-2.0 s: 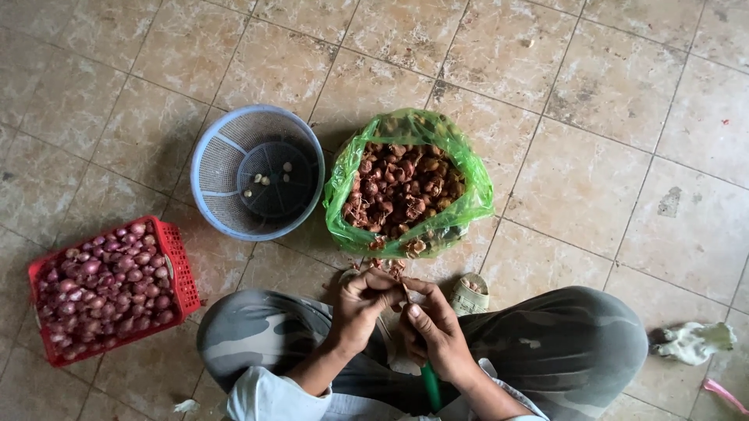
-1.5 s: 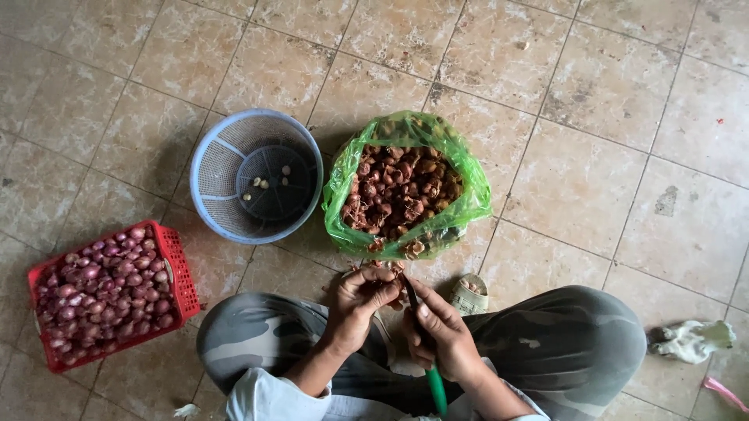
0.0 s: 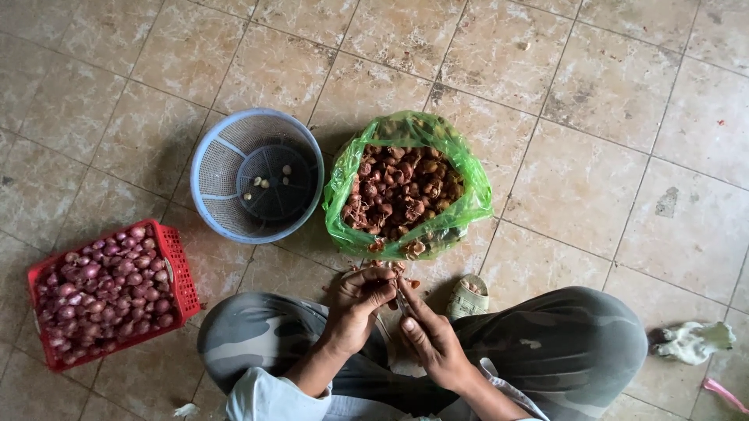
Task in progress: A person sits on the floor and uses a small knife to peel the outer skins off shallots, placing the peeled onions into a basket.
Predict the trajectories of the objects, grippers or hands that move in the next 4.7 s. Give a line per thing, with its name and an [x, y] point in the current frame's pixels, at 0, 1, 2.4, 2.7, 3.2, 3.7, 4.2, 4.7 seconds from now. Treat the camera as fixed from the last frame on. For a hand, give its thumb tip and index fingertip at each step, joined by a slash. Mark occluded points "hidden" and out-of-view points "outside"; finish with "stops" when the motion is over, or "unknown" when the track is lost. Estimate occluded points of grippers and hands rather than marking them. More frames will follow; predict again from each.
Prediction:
left hand: [392, 292]/[393, 278] [389, 288]/[391, 275] [392, 294]/[392, 281] [392, 290]/[392, 268] [388, 287]/[391, 271] [389, 285]/[390, 270] [393, 288]/[395, 276] [381, 274]/[386, 262]
right hand: [404, 323]/[399, 281] [422, 304]/[412, 271] [415, 312]/[405, 278] [408, 320]/[399, 278] [415, 311]/[403, 277] [417, 307]/[408, 269] [419, 306]/[402, 274] [426, 290]/[418, 257]

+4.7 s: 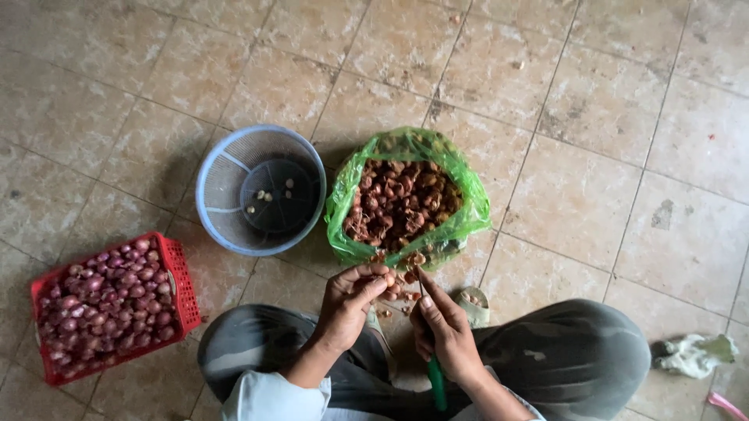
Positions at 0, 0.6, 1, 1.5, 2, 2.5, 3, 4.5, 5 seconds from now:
small knife with green handle: [431, 347] [415, 332] [425, 326] [429, 325] [419, 329] [425, 321] [426, 330] [428, 329] [428, 323]
small shallot: [390, 278] [379, 263] [383, 267] [381, 266] [379, 268] [313, 220] [260, 181] stops
small shallot: hidden hidden hidden hidden hidden hidden [381, 257] [397, 263] [395, 258]
left hand: [382, 285]/[387, 273] [376, 270]/[378, 255] [375, 273]/[380, 256] [376, 274]/[378, 258] [372, 272]/[376, 258] [290, 213]/[299, 190] [381, 264]/[378, 245] [392, 268]/[394, 254] [398, 270]/[392, 245]
right hand: [426, 300]/[419, 269] [399, 299]/[387, 254] [414, 288]/[395, 257] [423, 275]/[411, 240] [410, 288]/[393, 254] [423, 275]/[413, 246] [416, 296]/[409, 250] [411, 287]/[402, 272] [410, 282]/[405, 265]

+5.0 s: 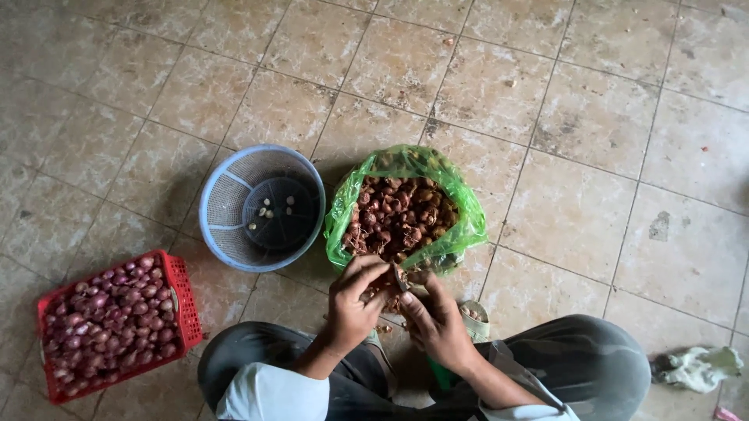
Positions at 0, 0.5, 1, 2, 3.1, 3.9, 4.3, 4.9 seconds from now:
left hand: [395, 288]/[389, 264] [377, 290]/[381, 263] [380, 297]/[383, 266] [380, 287]/[375, 264] [385, 294]/[381, 276] [370, 283]/[374, 264] [369, 278]/[379, 260] [370, 277]/[373, 258]
right hand: [407, 300]/[402, 283] [432, 280]/[422, 263] [404, 303]/[393, 263] [407, 308]/[395, 261] [400, 312]/[392, 269] [424, 284]/[416, 259] [400, 304]/[391, 261] [406, 301]/[399, 259]

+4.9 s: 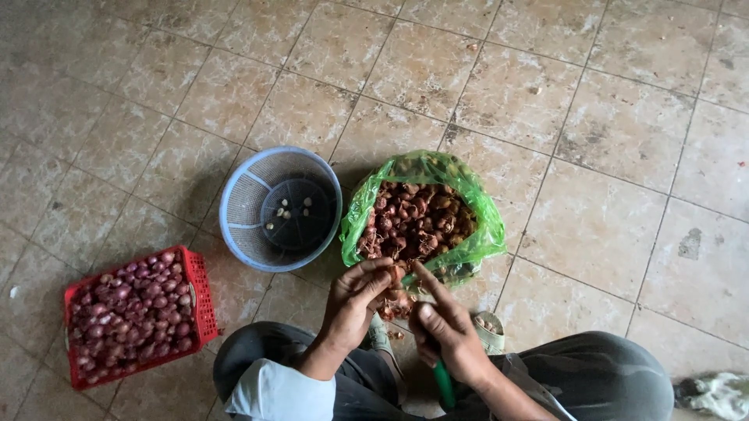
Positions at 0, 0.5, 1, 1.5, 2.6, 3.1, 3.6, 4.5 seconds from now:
small knife with green handle: [434, 350] [435, 346] [426, 350] [432, 347] [431, 354] [429, 354] [441, 336] [436, 339]
left hand: [386, 280]/[389, 262] [388, 286]/[389, 266] [391, 287]/[389, 280] [395, 299]/[391, 284] [389, 290]/[389, 270] [389, 291]/[389, 272] [389, 285]/[393, 266] [390, 282]/[399, 269]
right hand: [422, 307]/[415, 263] [428, 302]/[419, 261] [411, 309]/[401, 268] [430, 304]/[406, 271] [414, 315]/[404, 266] [412, 316]/[399, 273] [438, 289]/[433, 252] [418, 318]/[411, 292]

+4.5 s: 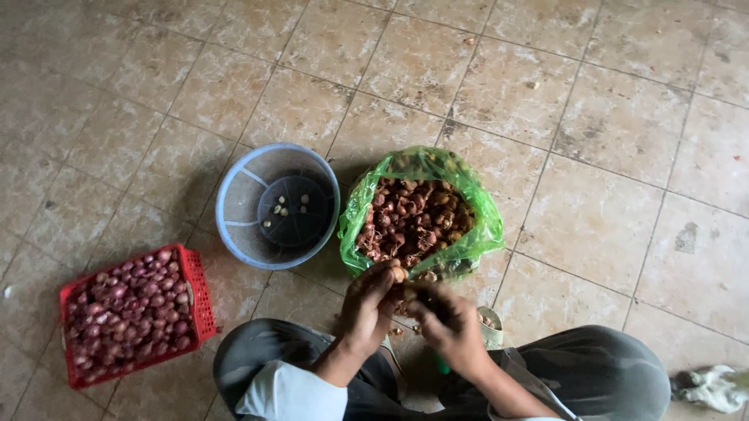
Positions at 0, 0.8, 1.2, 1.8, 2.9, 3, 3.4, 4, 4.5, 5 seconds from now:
small knife with green handle: [434, 333] [425, 329] [428, 336] [446, 345] [454, 376] [464, 376] [450, 297] [447, 277] [452, 279] [436, 329]
small shallot: [397, 275] [390, 278] [397, 274] [365, 253] [289, 184] stops
small shallot: hidden hidden hidden hidden hidden hidden [403, 243] [390, 249] [379, 258] [395, 272]
left hand: [387, 277]/[396, 263] [389, 280]/[389, 267] [393, 282]/[394, 269] [359, 253]/[368, 241] [404, 204]/[406, 190] [402, 206]/[401, 208] [401, 255]/[406, 238] [388, 256]/[389, 244] [374, 255]/[388, 253] [393, 289]/[394, 255]
right hand: [416, 313]/[408, 286] [402, 310]/[398, 268] [412, 301]/[404, 270] [433, 292]/[428, 269] [449, 329]/[447, 309] [459, 321]/[457, 299] [432, 245]/[423, 244] [410, 250]/[438, 218] [426, 249]/[418, 236] [411, 311]/[404, 263]

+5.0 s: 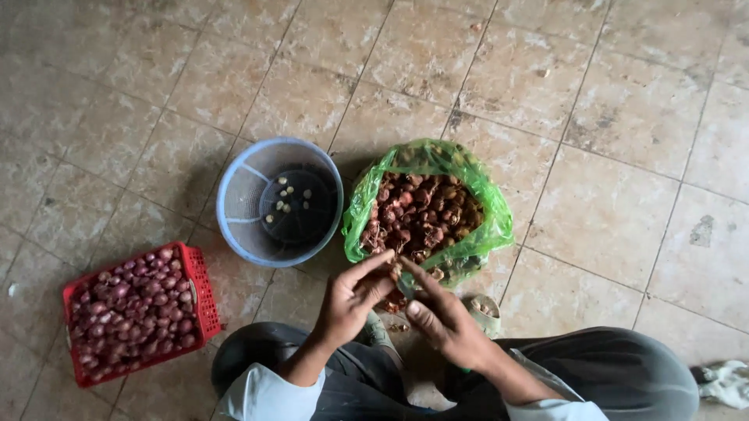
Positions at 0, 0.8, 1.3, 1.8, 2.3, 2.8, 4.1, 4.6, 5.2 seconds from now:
small shallot: [393, 268] [391, 274] [388, 277] [375, 265] [386, 277] [392, 279] [388, 267] stops
left hand: [391, 285]/[392, 250] [390, 291]/[384, 276] [391, 287]/[385, 271] [381, 279]/[378, 254] [395, 296]/[385, 273] [399, 295]/[388, 275] [388, 279]/[385, 258] [384, 284]/[383, 262] [381, 279]/[385, 251]
right hand: [409, 307]/[402, 258] [405, 304]/[391, 273] [423, 286]/[396, 262] [418, 302]/[410, 256] [404, 313]/[395, 269] [409, 300]/[399, 276] [407, 299]/[394, 259] [424, 289]/[397, 261] [429, 272]/[420, 237]

